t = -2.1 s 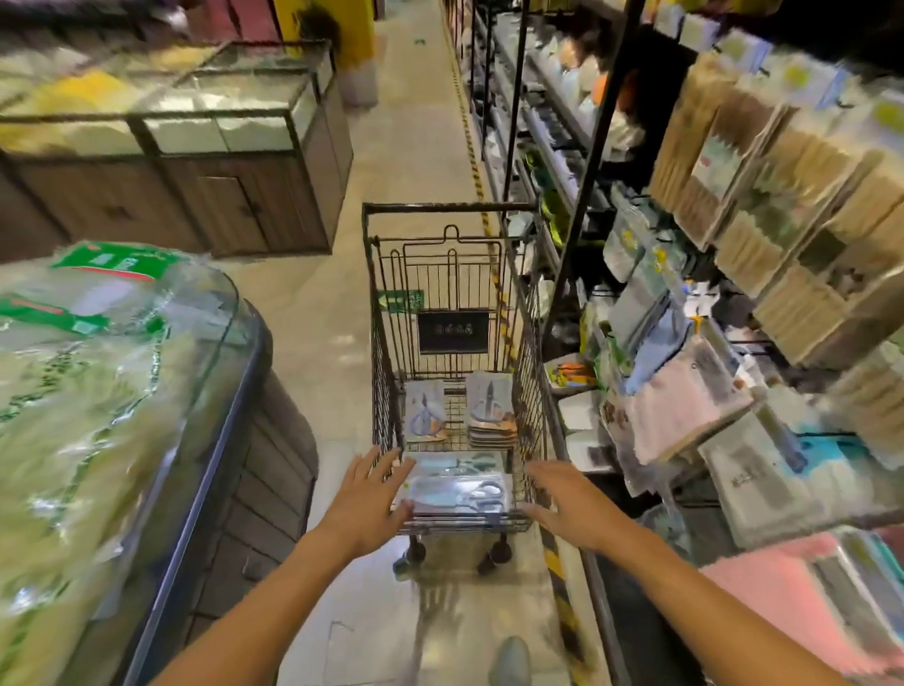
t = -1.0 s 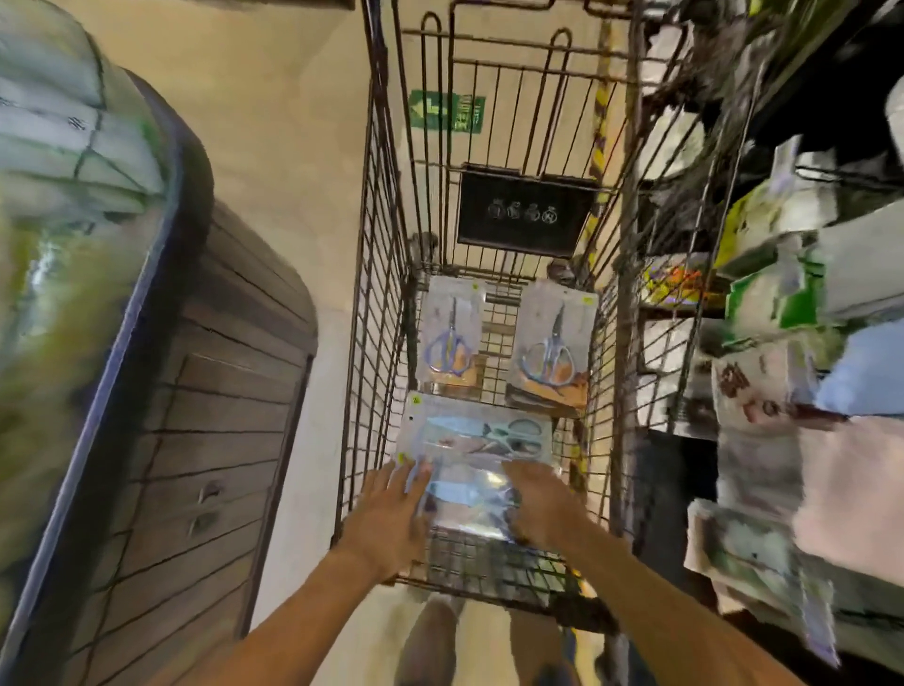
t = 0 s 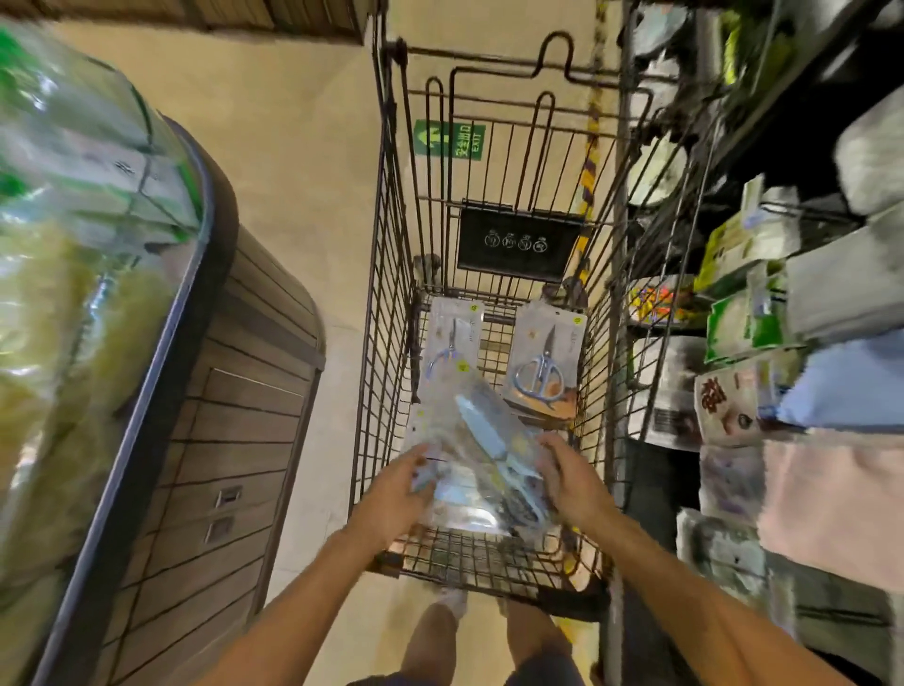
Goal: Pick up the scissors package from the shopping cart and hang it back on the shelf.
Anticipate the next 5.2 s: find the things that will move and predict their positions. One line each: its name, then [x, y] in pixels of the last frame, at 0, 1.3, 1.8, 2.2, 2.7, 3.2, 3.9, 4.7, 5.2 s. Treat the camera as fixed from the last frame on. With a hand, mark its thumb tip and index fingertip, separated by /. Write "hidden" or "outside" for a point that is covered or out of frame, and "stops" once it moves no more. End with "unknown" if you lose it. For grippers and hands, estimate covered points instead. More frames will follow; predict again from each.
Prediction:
light blue scissors package: [487, 450] [433, 417] [429, 416] [431, 378] [544, 359] hidden hidden hidden hidden
light blue scissors package: [459, 502] [459, 502] [474, 504] [530, 465] [848, 565] hidden hidden hidden hidden
left hand: [436, 483]/[436, 443] [416, 447]/[404, 394] [411, 445]/[399, 389] [400, 414]/[390, 345] [479, 410]/[465, 261] unknown
right hand: [539, 457]/[534, 447] [500, 514]/[485, 467] [504, 502]/[478, 476] [572, 468]/[559, 448] [832, 602]/outside unknown

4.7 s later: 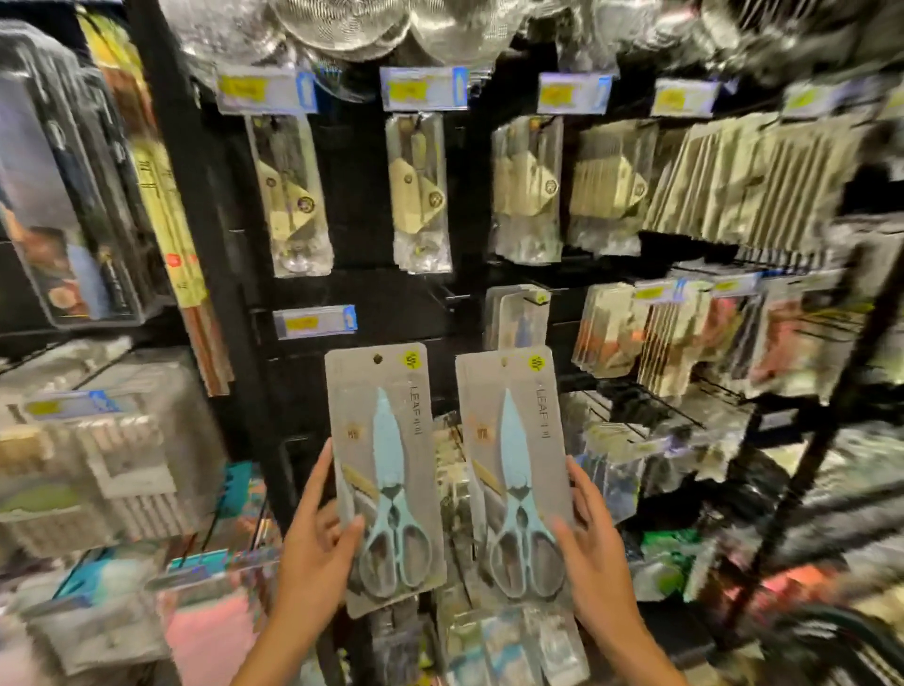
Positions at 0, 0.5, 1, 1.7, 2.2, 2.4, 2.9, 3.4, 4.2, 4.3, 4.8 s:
light blue scissors package: [387, 475] [494, 428] [491, 388] [492, 373] [490, 366] [491, 363] [493, 360] [495, 360] [516, 373] [519, 376] [541, 382]
light blue scissors package: [514, 478] [600, 431] [573, 390] [557, 378] [544, 370] [538, 365] [533, 359] [530, 357] [557, 328] stops
left hand: [372, 510]/[335, 445] [487, 457]/[459, 398] [493, 406]/[459, 358] [491, 397]/[467, 349] [489, 391]/[462, 342] [490, 391]/[463, 340] [495, 387]/[460, 339] [493, 390]/[464, 341] [510, 398]/[483, 353] [522, 395]/[489, 351] [531, 405]/[510, 354]
right hand: [552, 511]/[569, 461] [633, 466]/[645, 417] [605, 411]/[611, 376] [585, 396]/[589, 363] [569, 393]/[575, 359] [563, 389]/[569, 352] [554, 381]/[562, 344] [559, 389]/[566, 358] [540, 400]/[551, 346] [546, 402]/[555, 350] [567, 409]/[576, 359]

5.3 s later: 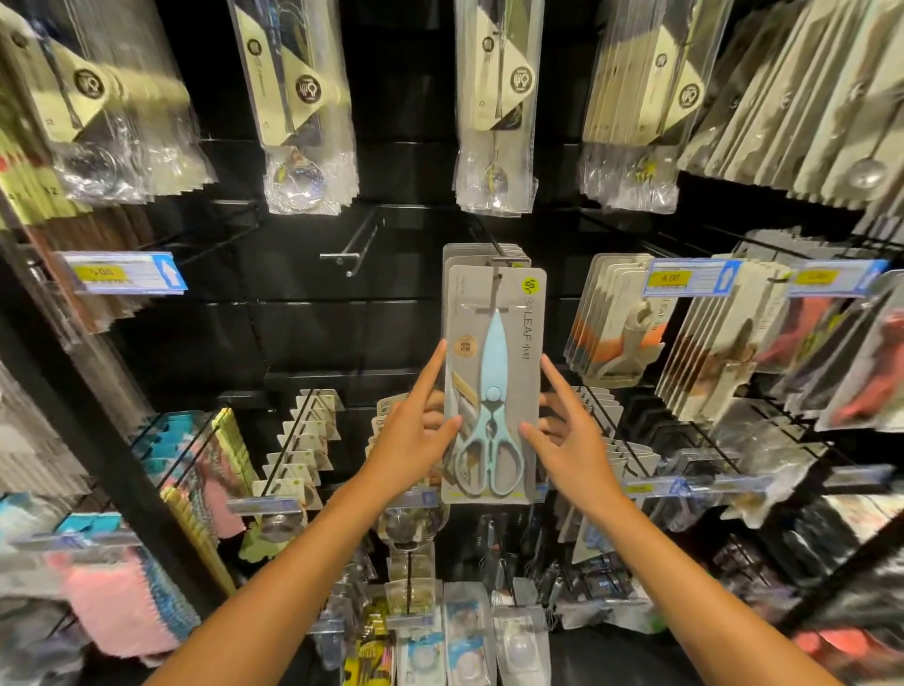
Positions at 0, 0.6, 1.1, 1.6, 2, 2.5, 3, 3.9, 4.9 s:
light blue scissors package: [493, 386] [488, 360] [492, 343] hidden hidden hidden hidden hidden hidden
left hand: [462, 416]/[443, 339] [462, 404]/[446, 326] [366, 488]/[369, 431] outside outside outside outside outside outside
right hand: [523, 423]/[547, 357] [501, 404]/[534, 330] [458, 470]/[448, 434] [189, 662]/[165, 616] outside outside outside outside outside

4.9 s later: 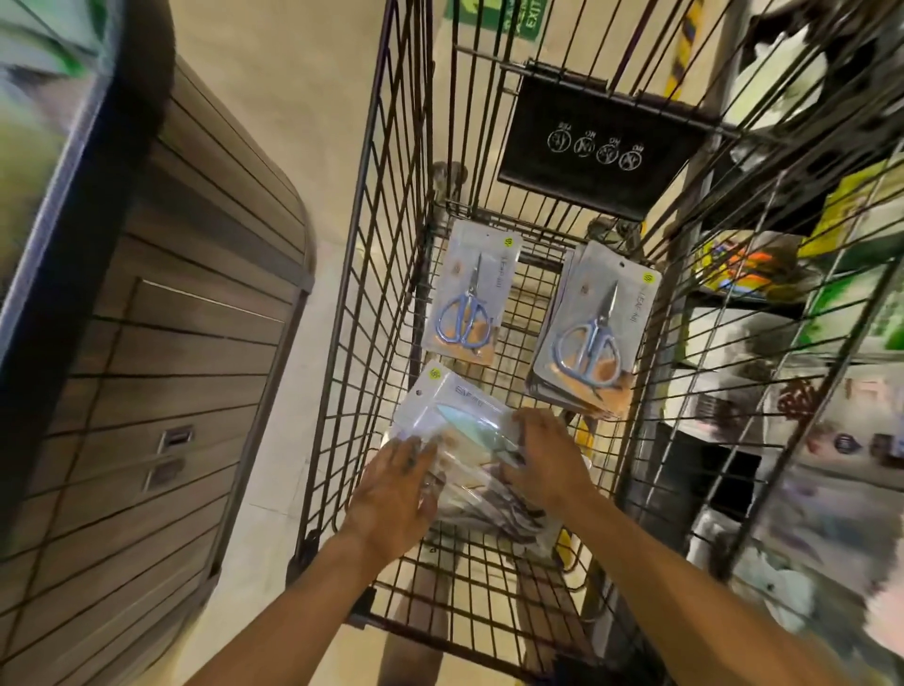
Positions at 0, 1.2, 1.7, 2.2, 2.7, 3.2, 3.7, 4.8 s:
light blue scissors package: [466, 436] [450, 407] [441, 404] [449, 409] [433, 421] [532, 529] hidden hidden
dark blue scissors package: [485, 472] [485, 472] [484, 456] [510, 463] [534, 489] [820, 497] hidden hidden
left hand: [434, 485]/[435, 432] [431, 435]/[403, 350] [420, 428]/[401, 359] [417, 434]/[409, 348] [393, 448]/[370, 327] unknown
right hand: [489, 466]/[515, 418] [522, 503]/[537, 460] [493, 499]/[515, 446] [539, 487]/[545, 472] [583, 504]/[563, 468] outside unknown

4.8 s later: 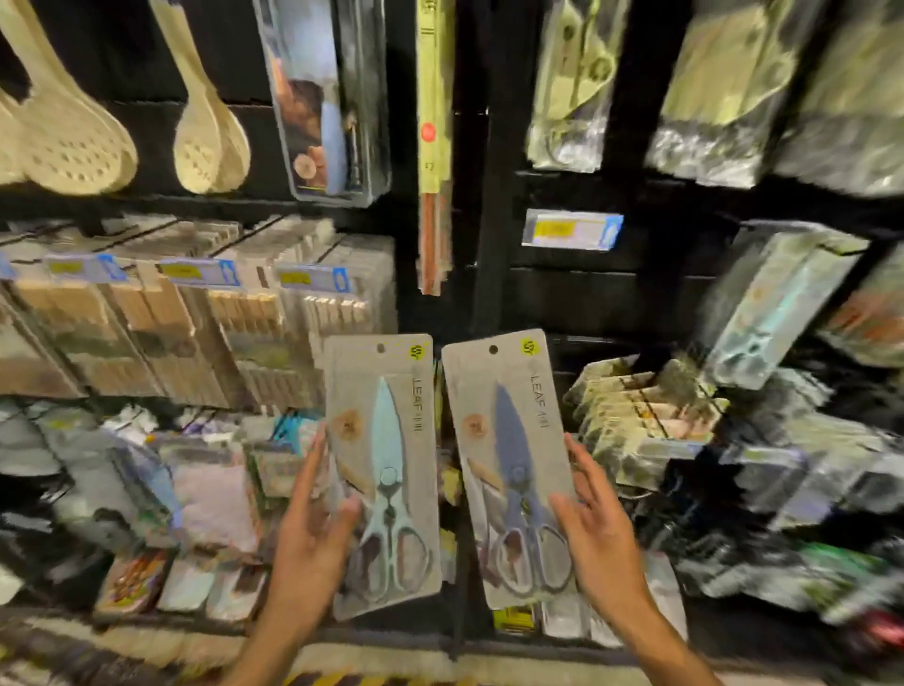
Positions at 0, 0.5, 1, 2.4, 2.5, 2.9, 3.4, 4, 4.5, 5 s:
light blue scissors package: [384, 471] [714, 486] [835, 436] [791, 333] [785, 334] [774, 331] [762, 333] [789, 339] [816, 359] [834, 357]
dark blue scissors package: [513, 467] outside outside outside outside outside outside outside stops
left hand: [359, 491]/[323, 428] [699, 507]/[678, 427] [832, 457]/[811, 375] [794, 350]/[769, 288] [783, 352]/[770, 288] [766, 349]/[760, 287] [755, 353]/[744, 289] [784, 361]/[769, 298] [820, 379]/[795, 315] [823, 363]/[812, 294]
right hand: [558, 495]/[569, 440] outside outside [877, 380]/[899, 336] [866, 373]/[890, 331] [824, 352]/[862, 309] [828, 357]/[856, 321] [852, 367]/[863, 329] [863, 378]/[886, 324] [879, 372]/[898, 324]

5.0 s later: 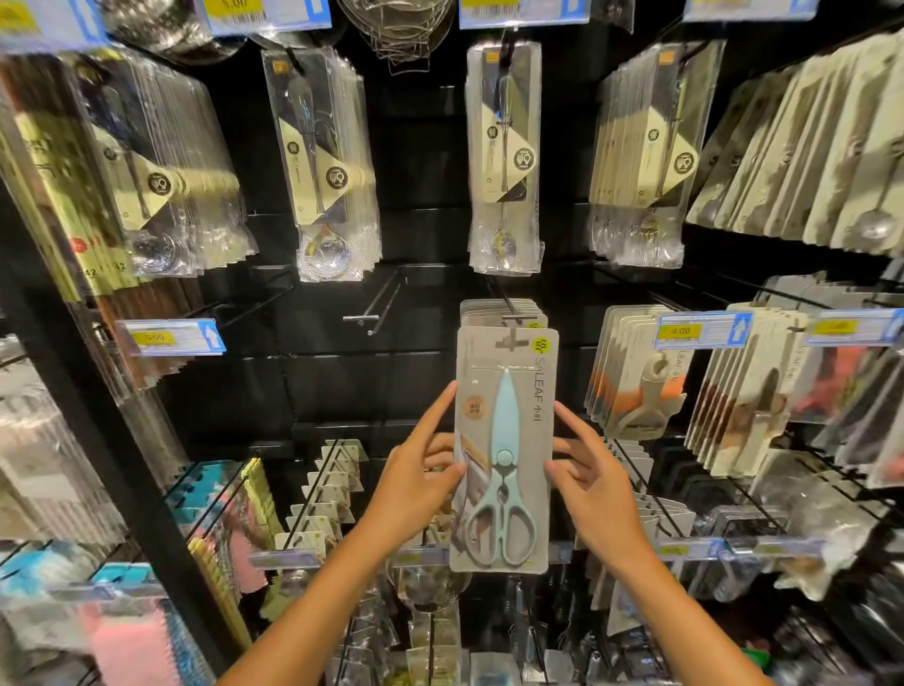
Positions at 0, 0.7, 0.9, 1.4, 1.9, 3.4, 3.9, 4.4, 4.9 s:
light blue scissors package: [504, 448] [505, 425] [503, 414] [505, 396] [505, 396] hidden hidden hidden hidden
left hand: [472, 459]/[451, 383] [478, 453]/[462, 368] [490, 446]/[463, 362] [464, 476]/[453, 410] [233, 669]/[231, 613] outside outside outside outside
right hand: [548, 462]/[558, 406] [540, 449]/[551, 390] [528, 444]/[548, 379] [531, 458]/[534, 420] [303, 624]/[294, 575] outside outside outside outside

